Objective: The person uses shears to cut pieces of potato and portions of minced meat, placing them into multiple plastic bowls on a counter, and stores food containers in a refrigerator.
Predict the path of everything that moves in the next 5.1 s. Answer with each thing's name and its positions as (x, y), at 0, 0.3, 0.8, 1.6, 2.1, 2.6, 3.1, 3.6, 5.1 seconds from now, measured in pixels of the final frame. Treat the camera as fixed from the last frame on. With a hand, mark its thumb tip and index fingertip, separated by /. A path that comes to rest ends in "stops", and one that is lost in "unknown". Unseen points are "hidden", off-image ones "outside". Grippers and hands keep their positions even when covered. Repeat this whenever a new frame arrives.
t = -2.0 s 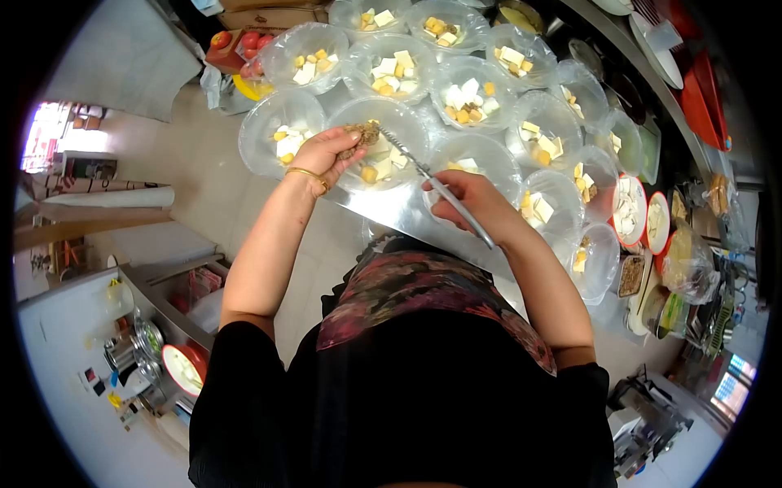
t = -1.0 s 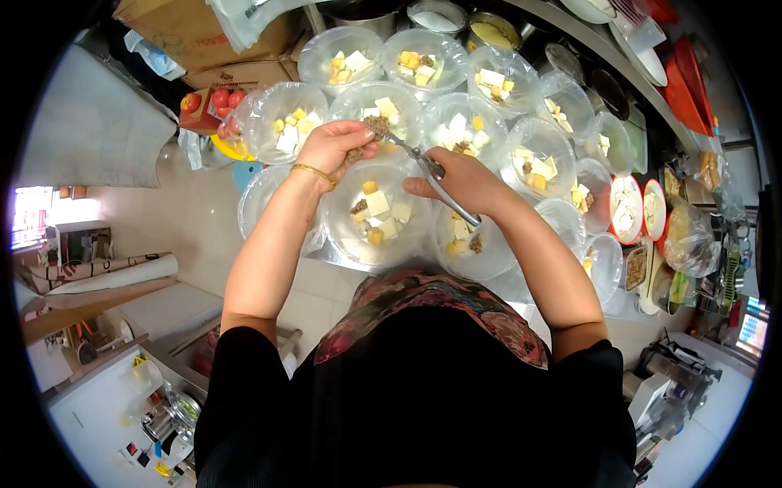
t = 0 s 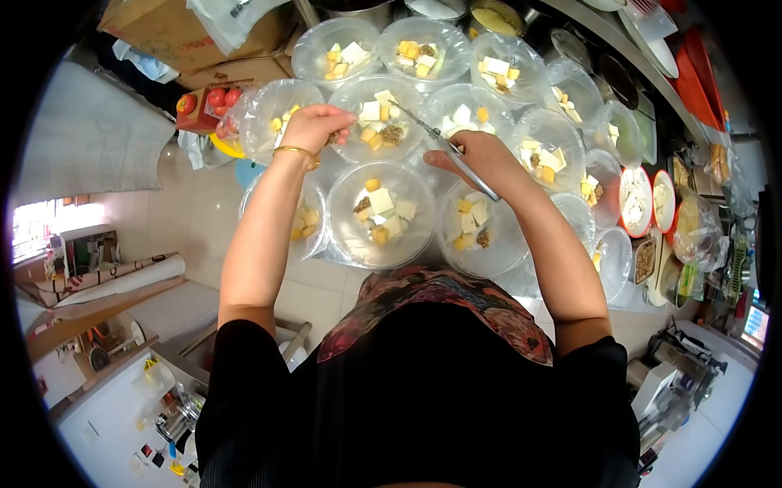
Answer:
metal kitchen shears: (442, 140) (444, 134) (460, 133) (409, 127) (311, 143) (312, 146) (360, 138) (446, 208) (647, 270)
chunk of brown minced meat: hidden hidden hidden (293, 86) (267, 121) (269, 125) hidden hidden hidden
left hand: (351, 120)/(353, 117) (386, 141)/(393, 134) (379, 125)/(382, 116) (286, 84)/(299, 77) (253, 123)/(261, 121) (255, 130)/(262, 128) (240, 138)/(243, 137) (261, 218)/(264, 206) (623, 308)/(626, 302)
right hand: (427, 158)/(458, 160) (429, 154)/(458, 157) (445, 151)/(471, 154) (393, 142)/(417, 144) (280, 172)/(318, 162) (277, 177)/(326, 166) (305, 140)/(340, 158) (425, 236)/(452, 220) (650, 289)/(659, 281)

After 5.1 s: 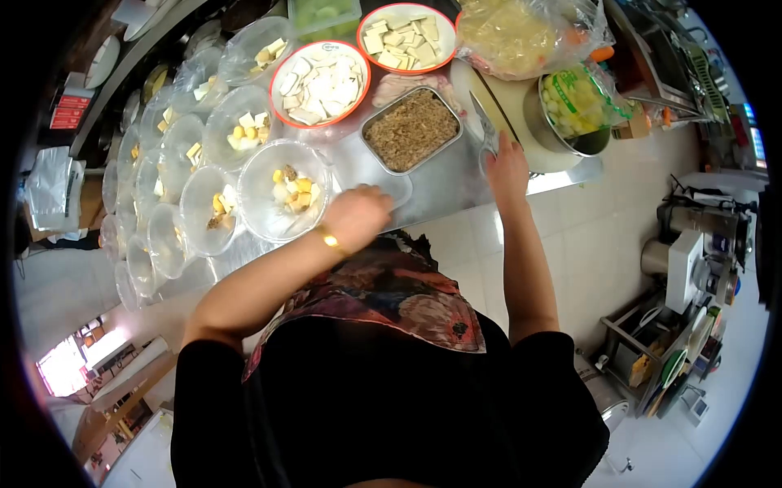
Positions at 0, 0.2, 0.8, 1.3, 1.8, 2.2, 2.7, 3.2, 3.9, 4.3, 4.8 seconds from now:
metal kitchen shears: (489, 132) (491, 101) stops
metal container of minced meat: (412, 129) (412, 129) (439, 158) (424, 191) (428, 169) (428, 168) (421, 180) (362, 322) (276, 343) (330, 247) hidden
translucent plastic lid: (373, 174) (370, 175) (393, 206) (468, 163) (425, 165) (426, 166) (426, 165) (373, 301) (273, 344) (324, 245) hidden
steel refrigerator door: hidden hidden hidden hidden hidden hidden hidden (335, 278) (347, 251) (426, 284) (422, 277)
left hand: (383, 220)/(379, 209) (395, 222)/(392, 206) (378, 232)/(387, 220) (417, 176)/(430, 169) (387, 169)/(375, 165) (391, 169)/(383, 169) (390, 169)/(379, 171) (345, 322)/(347, 301) (275, 367)/(274, 358) (322, 261)/(324, 257) (347, 236)/(349, 236)
right hand: (491, 155)/(504, 134) (491, 123)/(499, 107) (487, 159)/(486, 158) (518, 141)/(499, 136) (468, 160)/(469, 148) (470, 149)/(471, 147) (468, 149)/(474, 155) (408, 283)/(418, 286) (351, 259)/(352, 257) (431, 327)/(464, 296) (411, 322)/(445, 300)

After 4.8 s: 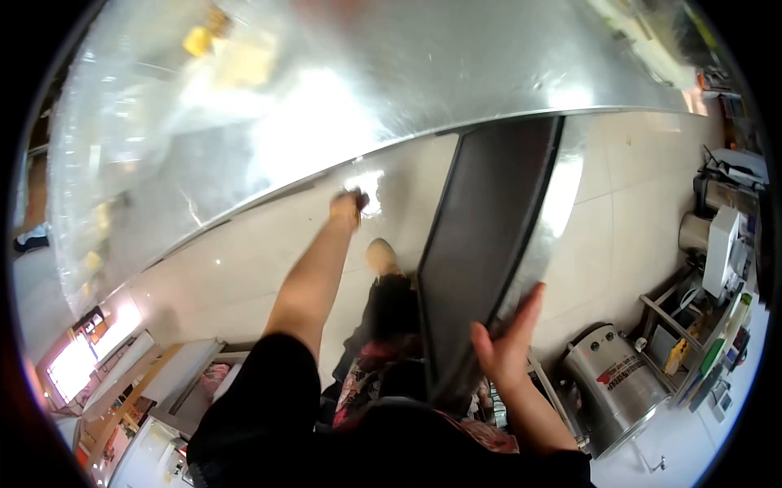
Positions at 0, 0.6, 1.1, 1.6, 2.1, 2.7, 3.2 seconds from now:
steel refrigerator door: (491, 244) (417, 150) hidden hidden hidden hidden hidden
pink and white cloth: outside outside outside outside outside (580, 37) (372, 271)
left hand: (352, 185)/(356, 186) (233, 378)/(230, 382) (333, 378)/(330, 379) (282, 197)/(316, 191) (288, 196)/(320, 190) (288, 201)/(316, 196) (275, 221)/(291, 211)
right hand: (473, 327)/(536, 288) outside outside outside outside (591, 37)/(586, 12) (386, 248)/(324, 227)

